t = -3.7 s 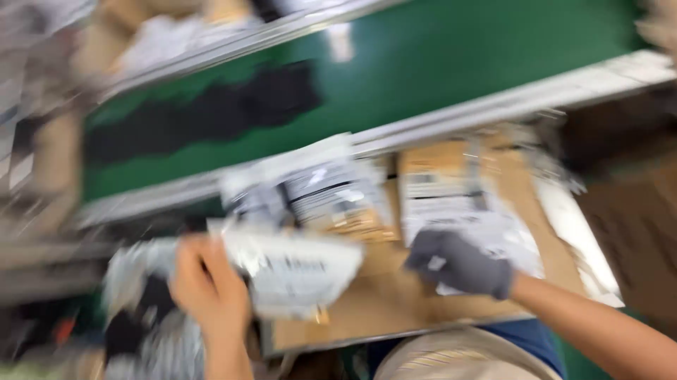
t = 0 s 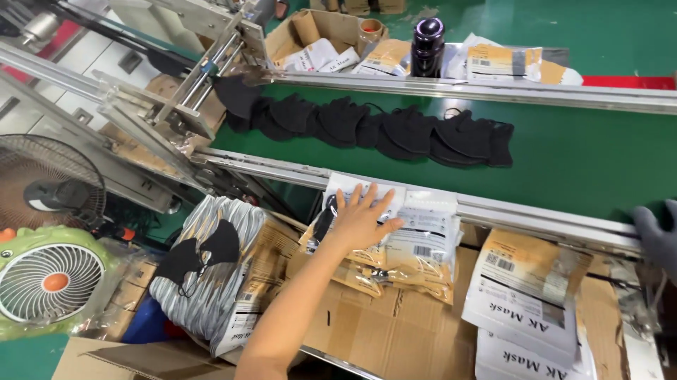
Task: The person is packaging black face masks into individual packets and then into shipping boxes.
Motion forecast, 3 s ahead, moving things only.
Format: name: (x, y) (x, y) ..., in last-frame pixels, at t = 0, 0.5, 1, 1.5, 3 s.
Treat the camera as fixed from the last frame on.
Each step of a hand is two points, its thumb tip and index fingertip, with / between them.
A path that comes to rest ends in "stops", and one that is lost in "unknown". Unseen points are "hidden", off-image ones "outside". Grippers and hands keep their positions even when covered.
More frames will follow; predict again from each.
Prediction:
white and orange mask packet: (349, 230) (362, 222) stops
bunch of black face masks: (397, 132) (397, 132) (489, 101) (508, 123) (570, 277)
left hand: (400, 222)/(391, 192) (338, 158)/(329, 127) (379, 137)/(380, 120) (408, 142)/(406, 126) (521, 315)/(545, 234)

